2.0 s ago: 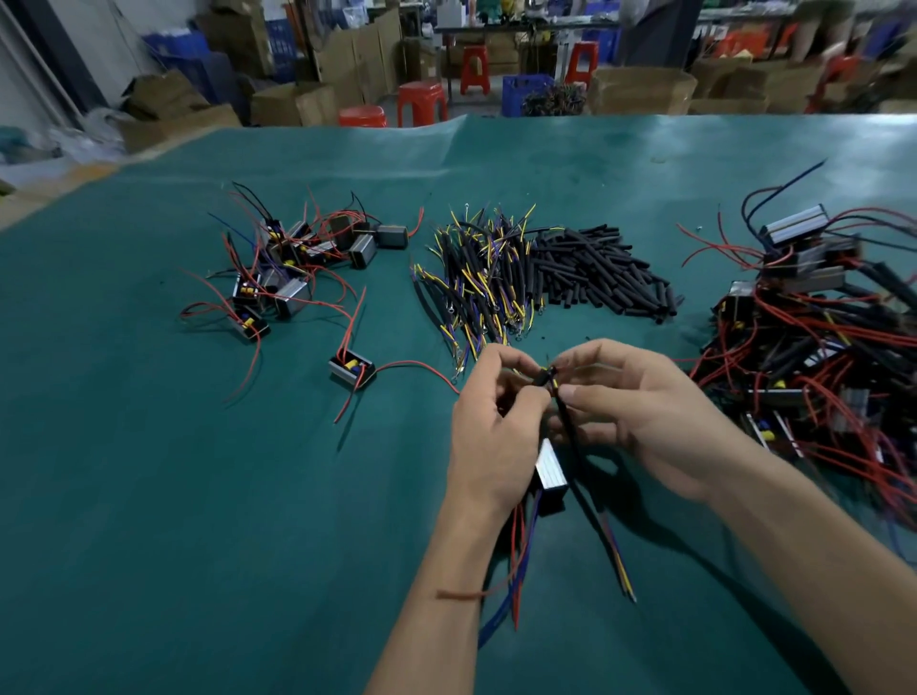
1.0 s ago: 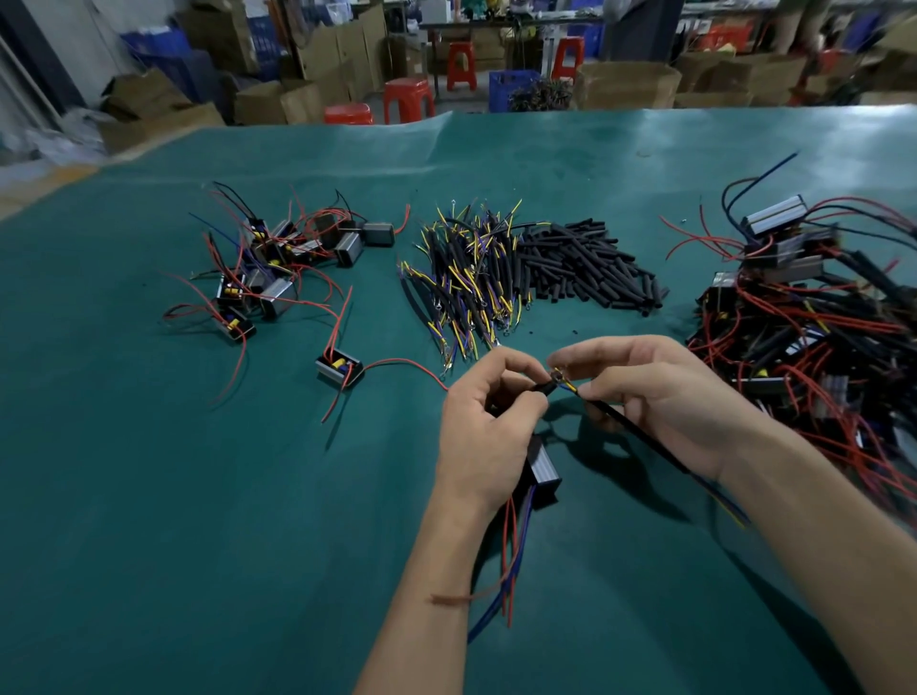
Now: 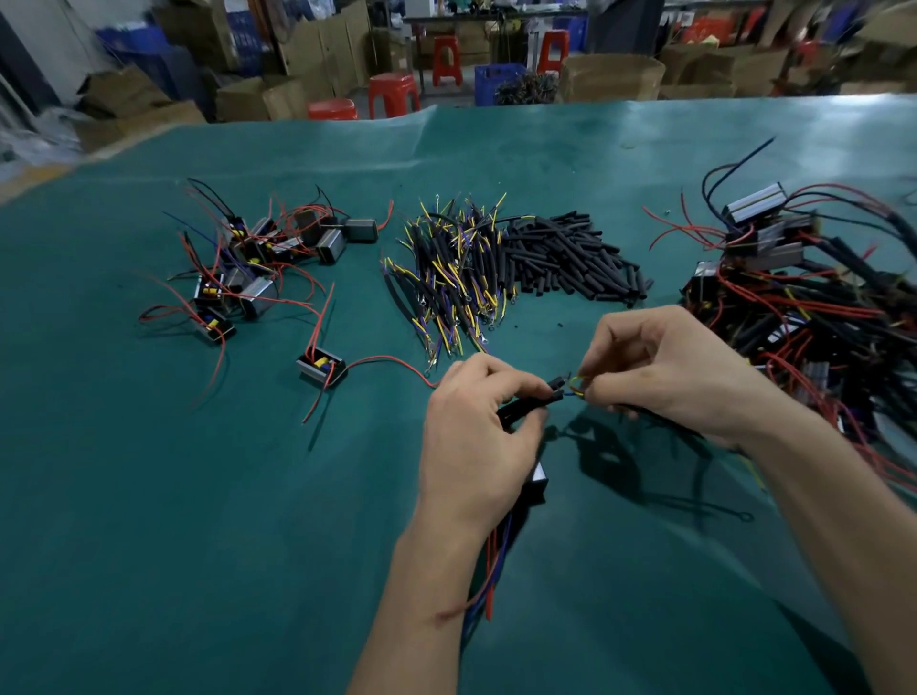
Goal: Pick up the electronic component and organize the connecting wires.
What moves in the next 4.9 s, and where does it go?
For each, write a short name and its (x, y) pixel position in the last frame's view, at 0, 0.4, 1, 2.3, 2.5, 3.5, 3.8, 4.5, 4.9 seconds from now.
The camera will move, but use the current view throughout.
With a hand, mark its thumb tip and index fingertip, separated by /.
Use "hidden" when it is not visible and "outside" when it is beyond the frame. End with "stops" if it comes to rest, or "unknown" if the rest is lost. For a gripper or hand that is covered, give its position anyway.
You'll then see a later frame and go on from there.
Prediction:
silver module assembly with red and blue wires: (536, 479) (538, 479) (543, 481) (547, 478) (545, 477) (532, 461) (518, 461) (517, 464) (510, 469)
black sleeved cable with yellow and purple wires: (652, 418) hidden hidden (662, 417) (656, 423) (667, 424) (683, 429) (678, 443) (674, 433)
left hand: (541, 407)/(554, 386) (541, 415)/(549, 396) (542, 419)/(539, 388) (562, 391)/(556, 385) (554, 392)/(548, 378) (521, 393)/(538, 391) (527, 392)/(542, 395) (553, 393)/(557, 407) (551, 398)/(554, 414)
right hand: (582, 393)/(591, 381) (545, 384)/(591, 386) (558, 379)/(590, 387) (575, 386)/(582, 372) (571, 389)/(580, 374) (593, 393)/(578, 370) (595, 412)/(584, 383) (584, 415)/(589, 387) (582, 409)/(603, 385)

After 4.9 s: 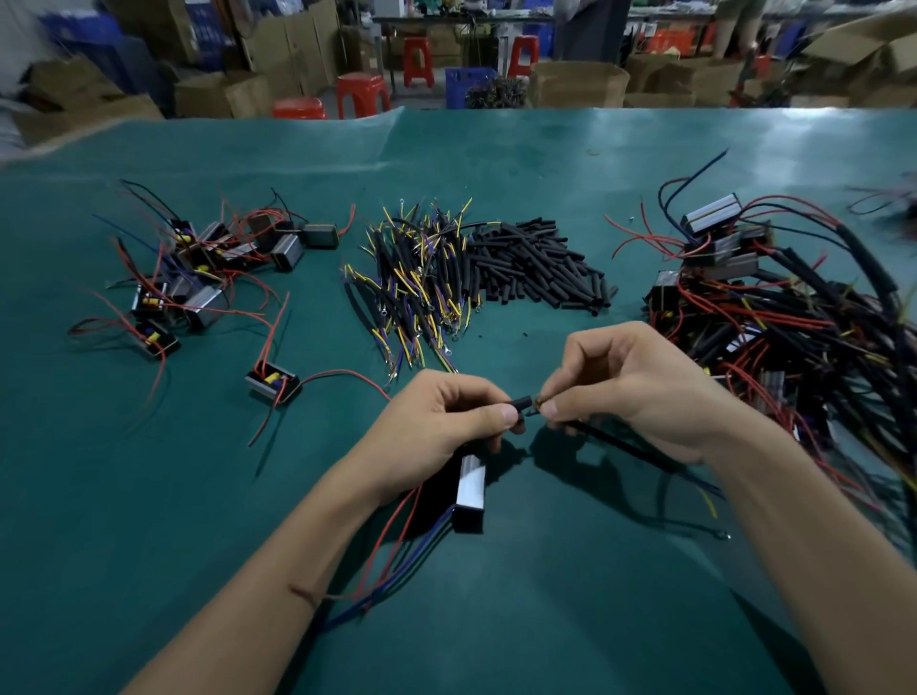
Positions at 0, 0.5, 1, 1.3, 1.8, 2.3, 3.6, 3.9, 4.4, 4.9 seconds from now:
black sleeved cable with yellow and purple wires: (635, 450) (633, 453) (633, 449) (635, 445) (633, 431) (628, 427) (560, 478) (539, 489) (533, 499) (540, 490)
left hand: (512, 414)/(515, 431) (519, 421)/(520, 438) (518, 439)/(525, 451) (529, 435)/(524, 451) (527, 413)/(532, 418) (520, 395)/(527, 400) (488, 392)/(497, 387) (493, 390)/(495, 395) (491, 387)/(501, 399) (489, 385)/(486, 376)
right hand: (543, 425)/(563, 401) (550, 413)/(551, 401) (547, 436)/(554, 420) (549, 439)/(562, 423) (554, 409)/(561, 403) (555, 401)/(540, 385) (526, 385)/(536, 376) (515, 389)/(524, 354) (514, 401)/(504, 363) (513, 380)/(491, 359)

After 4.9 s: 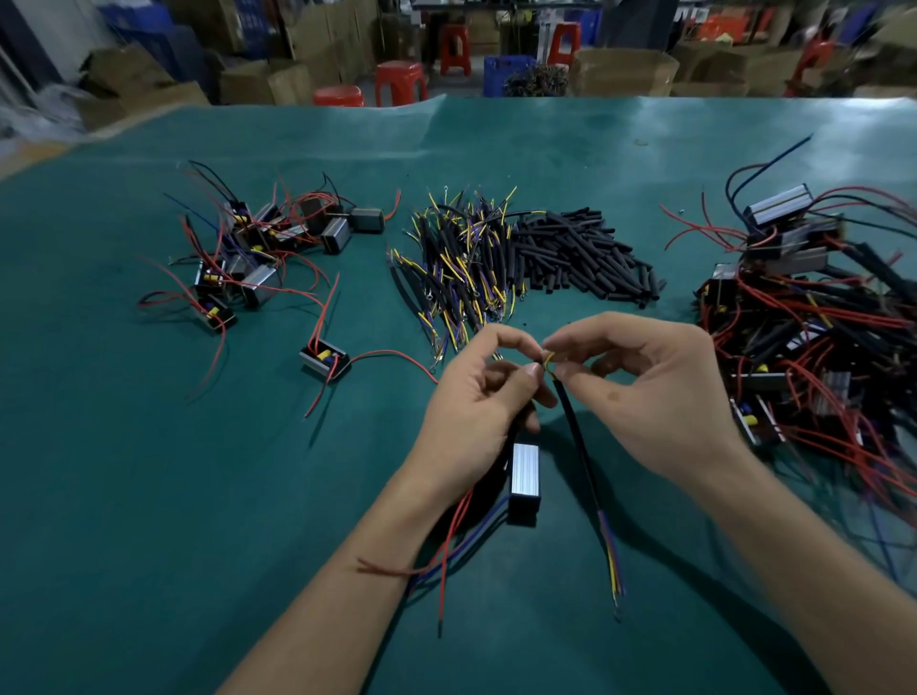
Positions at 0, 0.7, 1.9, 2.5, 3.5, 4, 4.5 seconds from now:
black sleeved cable with yellow and purple wires: (589, 476) (595, 468) (569, 502) (559, 506) (550, 483) (544, 483) (550, 486)
left hand: (539, 370)/(539, 361) (546, 371)/(543, 369) (570, 400)/(566, 397) (569, 411)/(564, 402) (549, 388)/(540, 379) (547, 385)/(538, 380) (536, 383)/(538, 378)
right hand: (565, 367)/(546, 344) (560, 363)/(566, 338) (574, 394)/(583, 412) (566, 395)/(573, 404) (552, 376)/(556, 353) (551, 367)/(551, 382) (550, 372)/(557, 384)

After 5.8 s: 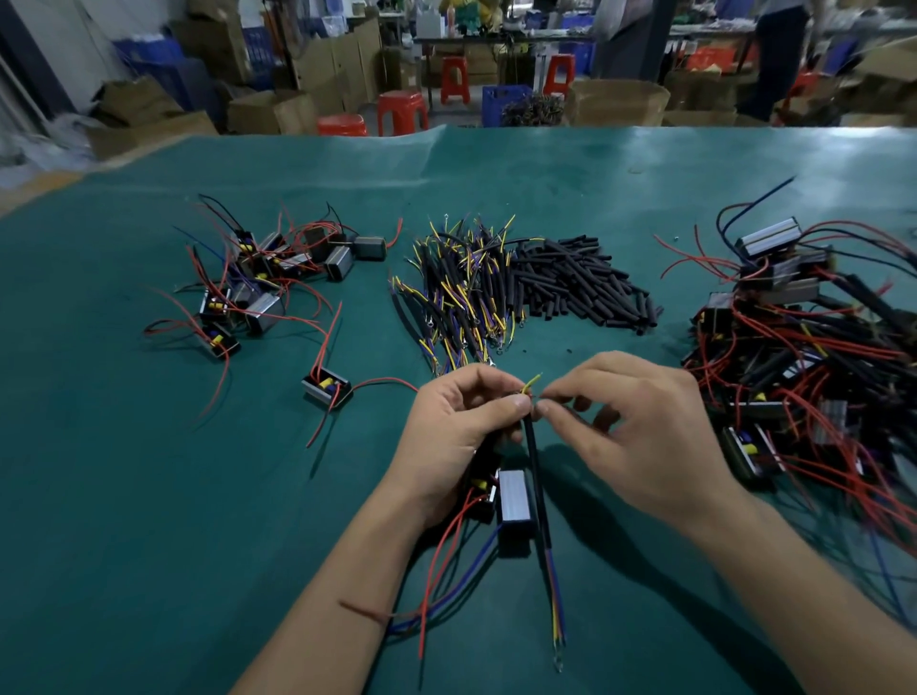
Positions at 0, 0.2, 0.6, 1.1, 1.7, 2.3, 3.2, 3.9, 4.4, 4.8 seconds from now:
silver module assembly with red and blue wires: (514, 503) (516, 506) (518, 509) (517, 508) (517, 505) (526, 528) (527, 537) (515, 535) (513, 508) hidden
black sleeved cable with yellow and purple wires: (542, 513) (543, 512) (566, 511) (567, 511) (551, 409) (683, 456) (703, 462) (728, 476) (720, 456) hidden
left hand: (532, 407)/(525, 399) (538, 412)/(531, 400) (541, 419)/(539, 402) (540, 415)/(528, 397) (536, 416)/(529, 401) (561, 447)/(577, 428) (541, 448)/(547, 451) (552, 457)/(577, 463) (556, 425)/(569, 429) unknown
right hand: (544, 404)/(547, 401) (549, 399)/(553, 405) (551, 398)/(552, 402) (536, 425)/(543, 391) (550, 411)/(556, 396) (617, 442)/(619, 432) (627, 456)/(631, 444) (633, 477)/(635, 460) (621, 440)/(628, 427) unknown

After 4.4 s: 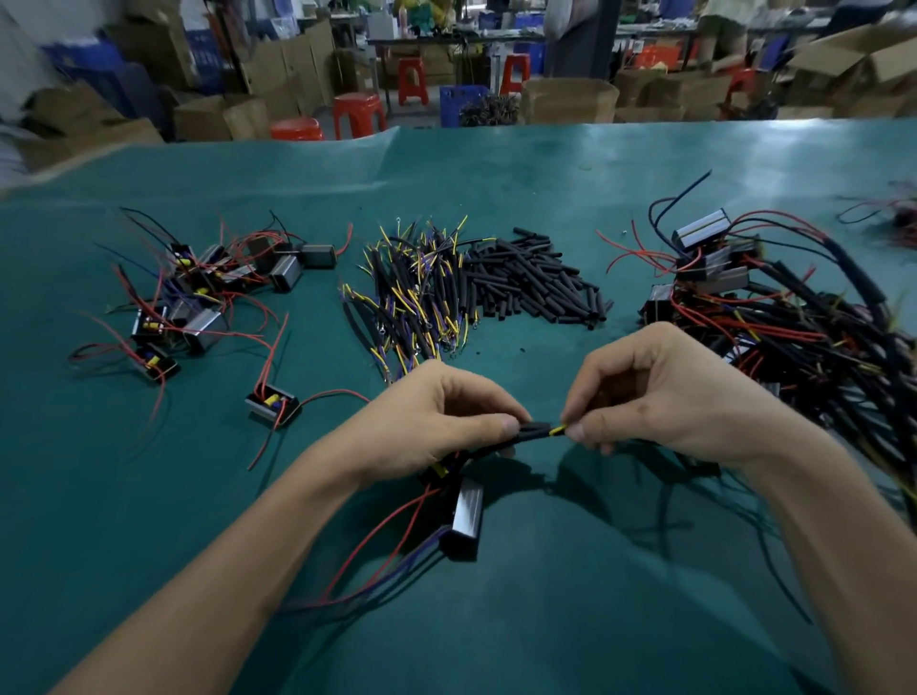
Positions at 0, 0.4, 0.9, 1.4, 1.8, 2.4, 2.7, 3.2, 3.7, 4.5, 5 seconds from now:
silver module assembly with red and blue wires: (464, 514) hidden hidden hidden (591, 322) stops
silver and black module pair with wires: (202, 328) (202, 328) (202, 328) (202, 328) (243, 359) (334, 427) (403, 479) (508, 476) (562, 439) (565, 419) (582, 426)
small black and yellow module with red wires: (272, 404) (272, 404) (272, 404) (272, 404) (272, 404) (272, 404) (272, 404) (308, 397) (283, 411) stops

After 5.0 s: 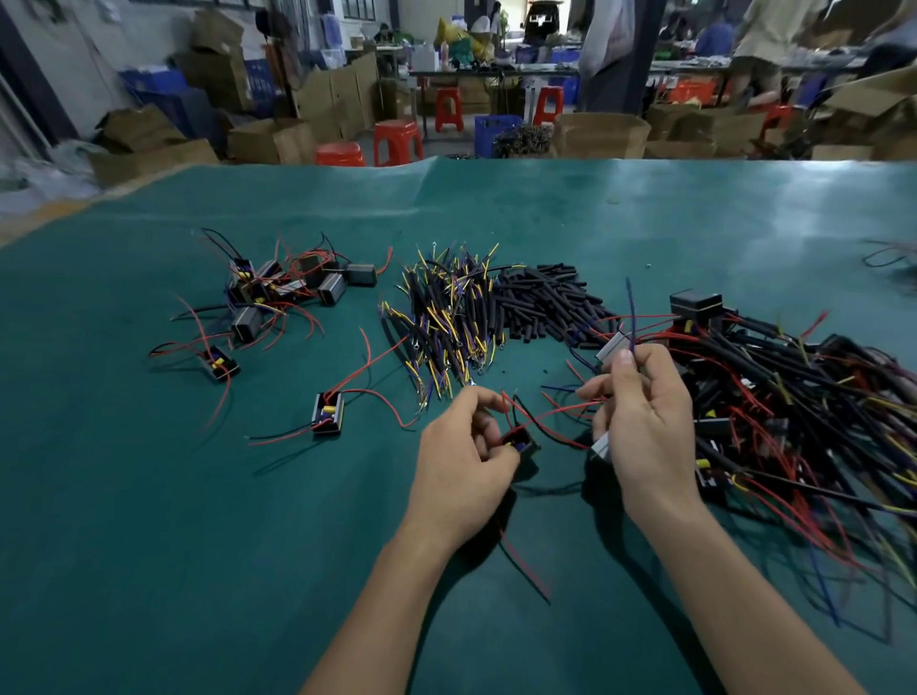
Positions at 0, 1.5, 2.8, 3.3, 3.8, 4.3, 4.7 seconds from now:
silver and black module pair with wires: (599, 444) (505, 460) (463, 423) (495, 465) (500, 482) stops
left hand: (499, 452)/(515, 418) (493, 410)/(501, 417) (474, 400)/(462, 416) (460, 397)/(456, 399) (464, 392)/(470, 396) (473, 395)/(469, 392) (481, 397)/(479, 402)
right hand: (625, 349)/(613, 377) (515, 426)/(522, 429) (509, 460)/(522, 453) (537, 305)/(518, 306) (517, 318)/(524, 302) (510, 299)/(524, 287) (511, 302)/(517, 295)

